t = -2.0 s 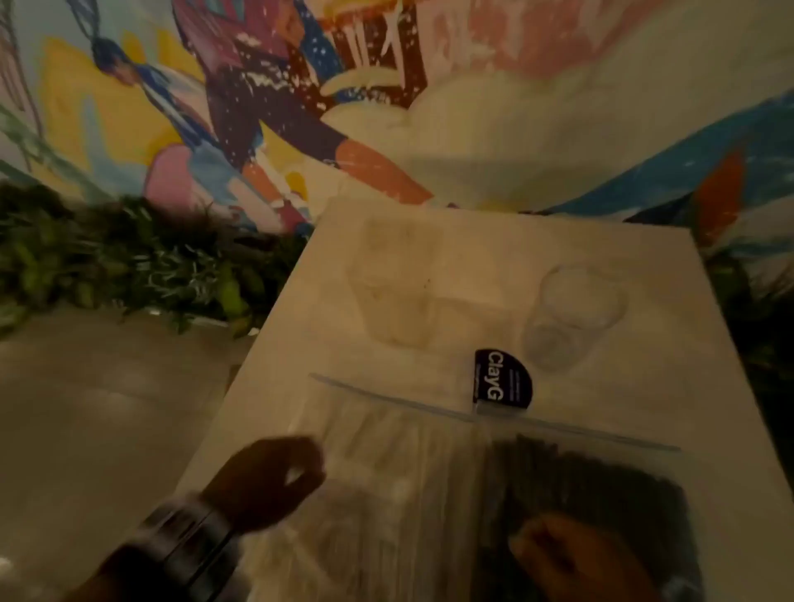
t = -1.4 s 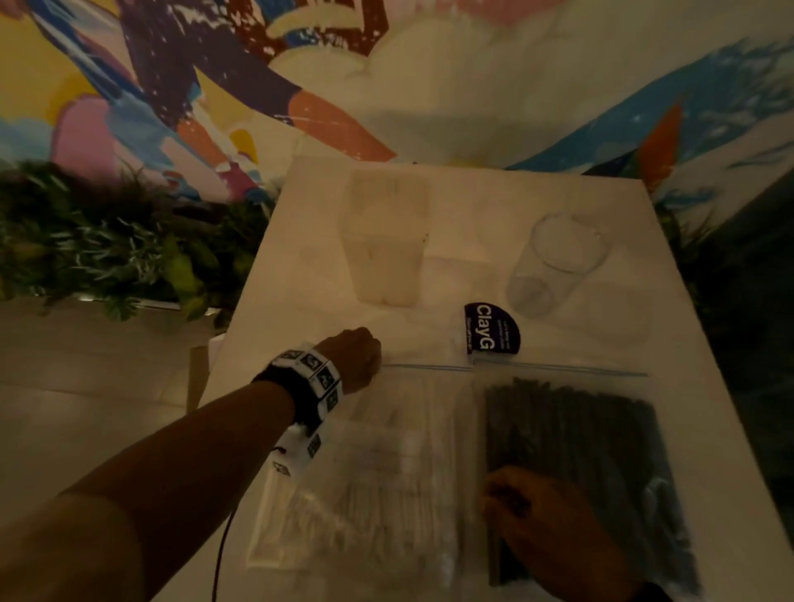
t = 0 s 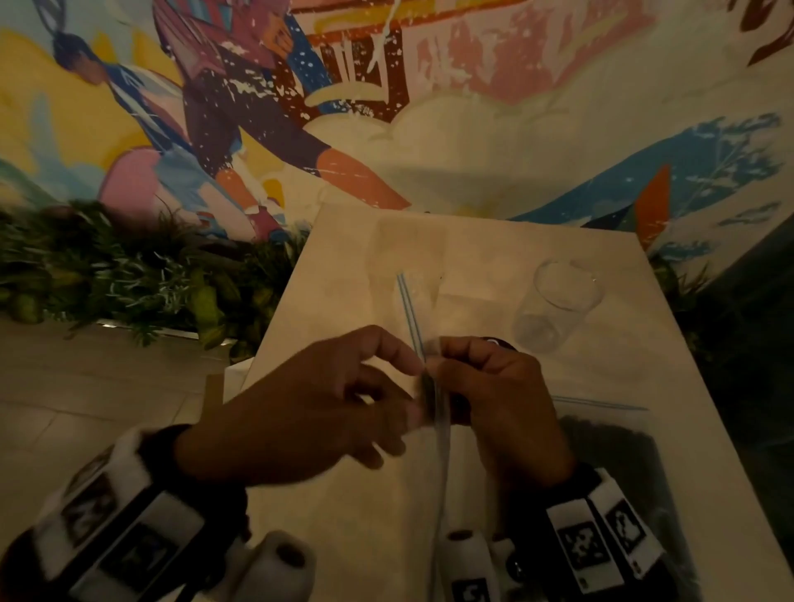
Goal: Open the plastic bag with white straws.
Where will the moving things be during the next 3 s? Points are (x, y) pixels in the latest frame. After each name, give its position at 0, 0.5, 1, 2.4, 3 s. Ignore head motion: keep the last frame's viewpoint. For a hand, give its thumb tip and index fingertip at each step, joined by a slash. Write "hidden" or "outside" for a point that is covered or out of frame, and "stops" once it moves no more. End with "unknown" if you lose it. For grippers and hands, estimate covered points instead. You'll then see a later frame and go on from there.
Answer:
left hand: (420, 408)/(421, 374) (430, 348)/(431, 359) (421, 344)/(425, 361) (454, 374)/(433, 388) (393, 360)/(397, 376)
right hand: (431, 363)/(420, 355) (433, 372)/(432, 374) (424, 364)/(422, 359) (442, 381)/(435, 390) (432, 403)/(431, 402)

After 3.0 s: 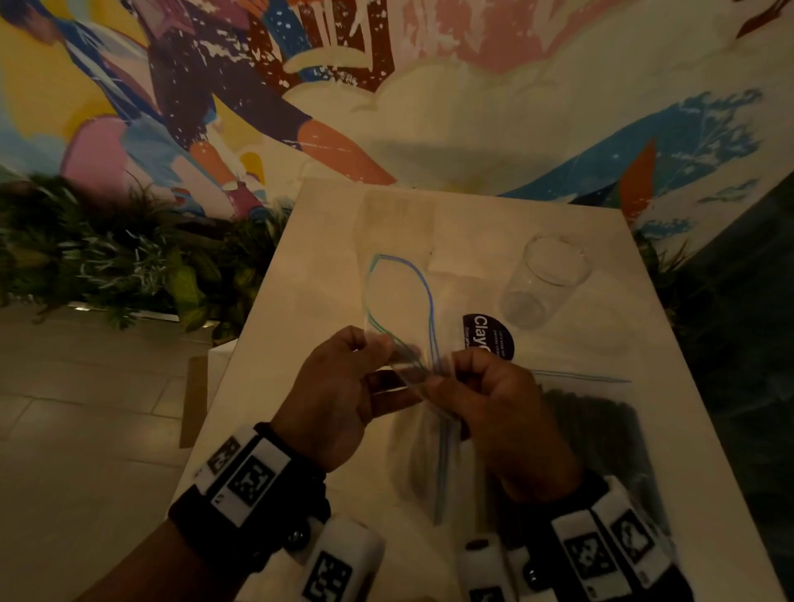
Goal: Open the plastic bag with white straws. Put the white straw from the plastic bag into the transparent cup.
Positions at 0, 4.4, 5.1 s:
zip bag of white straws: (419, 416) (387, 419) (381, 419)
left hand: (386, 335)/(390, 351) (367, 458)/(350, 368) (382, 420)/(383, 383)
right hand: (427, 377)/(425, 376) (402, 429)/(428, 358) (394, 418)/(405, 383)

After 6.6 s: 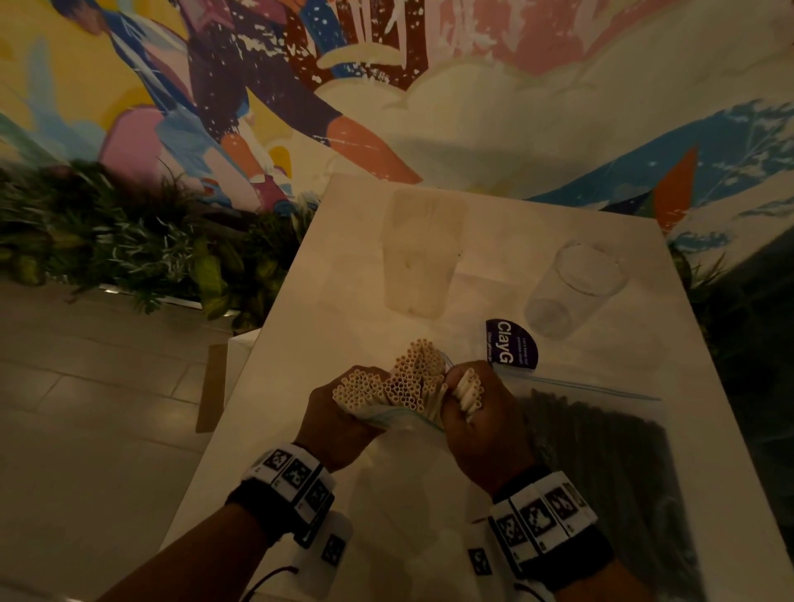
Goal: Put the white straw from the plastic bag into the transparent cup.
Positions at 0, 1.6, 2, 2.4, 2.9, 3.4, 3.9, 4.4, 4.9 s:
zip bag of white straws: (395, 395) hidden (407, 402) (407, 405) (407, 404) (404, 405) (396, 395) (398, 397) (392, 401)
bunch of white straws: (468, 390) hidden (671, 246) (624, 265) (579, 292) stops
bunch of white straws: hidden hidden hidden hidden hidden hidden (447, 385) (462, 390) (478, 390)

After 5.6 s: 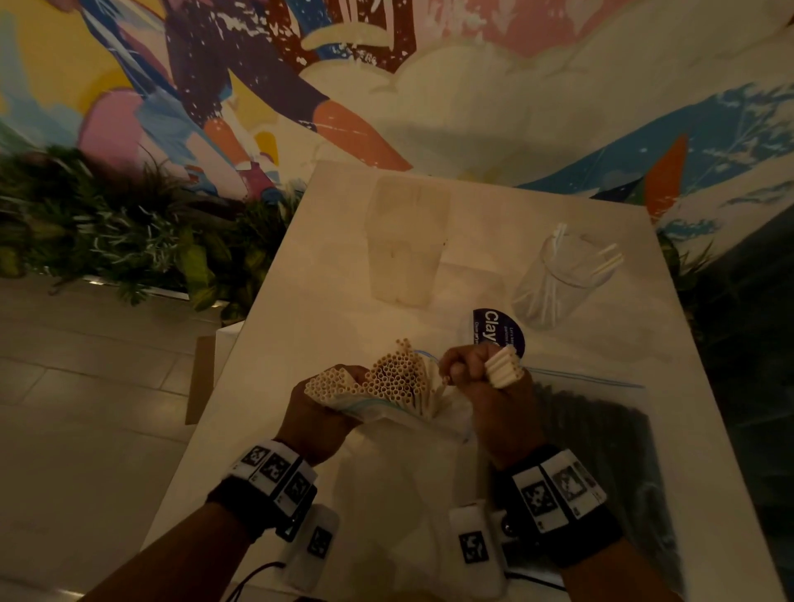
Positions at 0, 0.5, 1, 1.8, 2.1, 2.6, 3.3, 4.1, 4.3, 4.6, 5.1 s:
bunch of white straws: (494, 370) (604, 291) (614, 242) hidden hidden hidden hidden hidden hidden hidden hidden
bunch of white straws: hidden hidden hidden hidden hidden hidden (457, 367) (479, 371) (465, 381) (476, 376) (625, 282)
left hand: (377, 406)/(380, 376) (380, 411)/(376, 380) (370, 413)/(366, 385) (368, 416)/(366, 387) (373, 417)/(364, 384) (400, 405)/(375, 351) (395, 398)/(382, 371) (394, 411)/(375, 374) (393, 397)/(395, 364) (390, 400)/(382, 366) (383, 404)/(371, 372)
right hand: (451, 373)/(471, 379) (568, 272)/(615, 269) (602, 205)/(610, 210) (583, 230)/(609, 209) (499, 344)/(488, 286) (404, 401)/(422, 337) (437, 365)/(430, 348) (440, 367)/(452, 377) (435, 391)/(432, 393) (444, 374)/(451, 383) (558, 278)/(606, 273)

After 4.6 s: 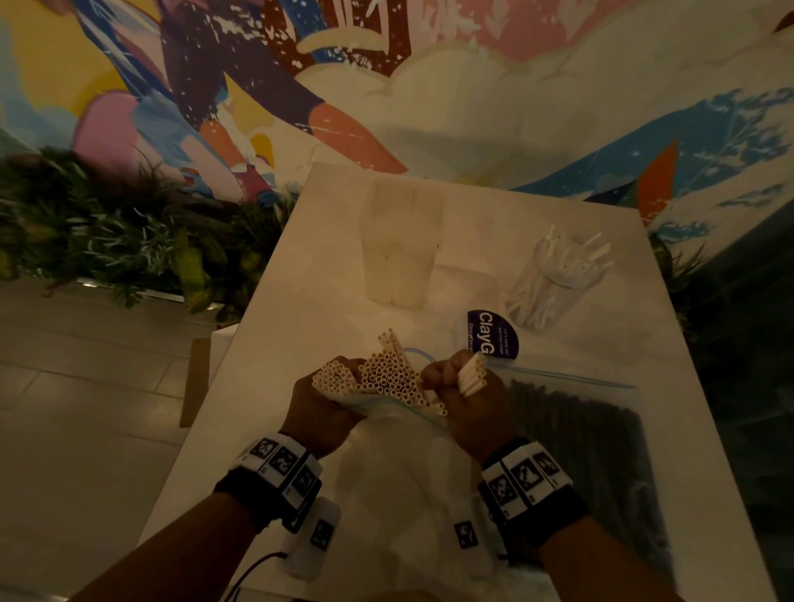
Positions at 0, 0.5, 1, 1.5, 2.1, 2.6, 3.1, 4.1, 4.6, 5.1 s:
bunch of white straws: (469, 376) (612, 283) (612, 235) hidden hidden hidden hidden hidden hidden hidden
bunch of white straws: hidden hidden hidden hidden hidden hidden hidden (459, 358) (453, 370) (479, 360)
left hand: (383, 400)/(375, 367) (376, 405)/(365, 373) (368, 410)/(366, 377) (366, 408)/(368, 379) (381, 408)/(372, 375) (394, 407)/(376, 340) (381, 385)/(372, 352) (386, 398)/(374, 367) (389, 400)/(382, 363) (384, 400)/(376, 366)
right hand: (437, 375)/(444, 383) (547, 279)/(593, 274) (580, 214)/(602, 215) (578, 224)/(615, 217) (488, 302)/(517, 228) (388, 407)/(407, 323) (395, 388)/(402, 332) (433, 359)/(447, 331) (422, 370)/(442, 370) (446, 361)/(462, 364)

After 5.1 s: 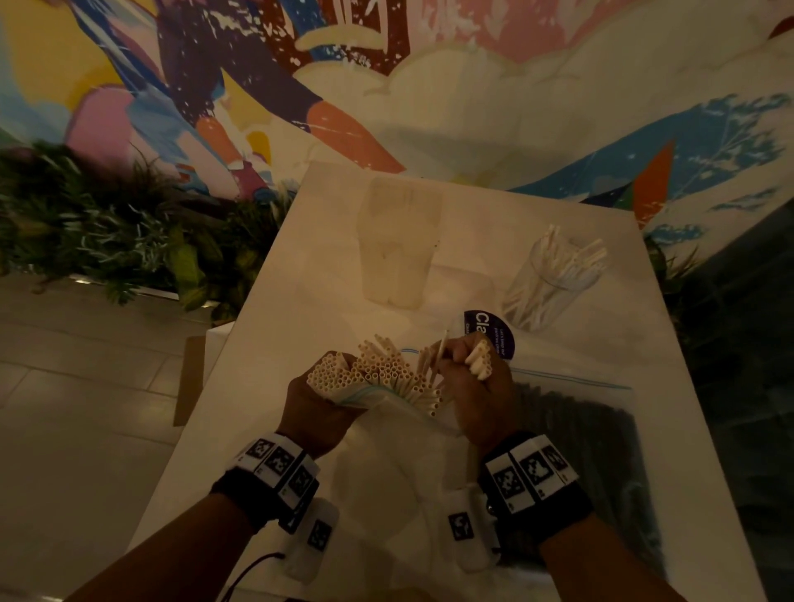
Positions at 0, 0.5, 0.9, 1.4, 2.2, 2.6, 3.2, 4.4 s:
bunch of white straws: (476, 360) (513, 338) (688, 197) (640, 209) (611, 235) hidden hidden hidden
left hand: (380, 399)/(373, 365) (370, 400)/(363, 369) (370, 402)/(365, 371) (369, 404)/(361, 372) (367, 404)/(356, 366) (366, 405)/(359, 366) (370, 401)/(362, 365) (394, 395)/(391, 364)
right hand: (443, 360)/(459, 364) (491, 324)/(518, 319) (673, 155)/(713, 157) (624, 167)/(655, 162) (611, 190)/(609, 194) (607, 197)/(675, 183) (474, 344)/(464, 274) (400, 384)/(413, 360)

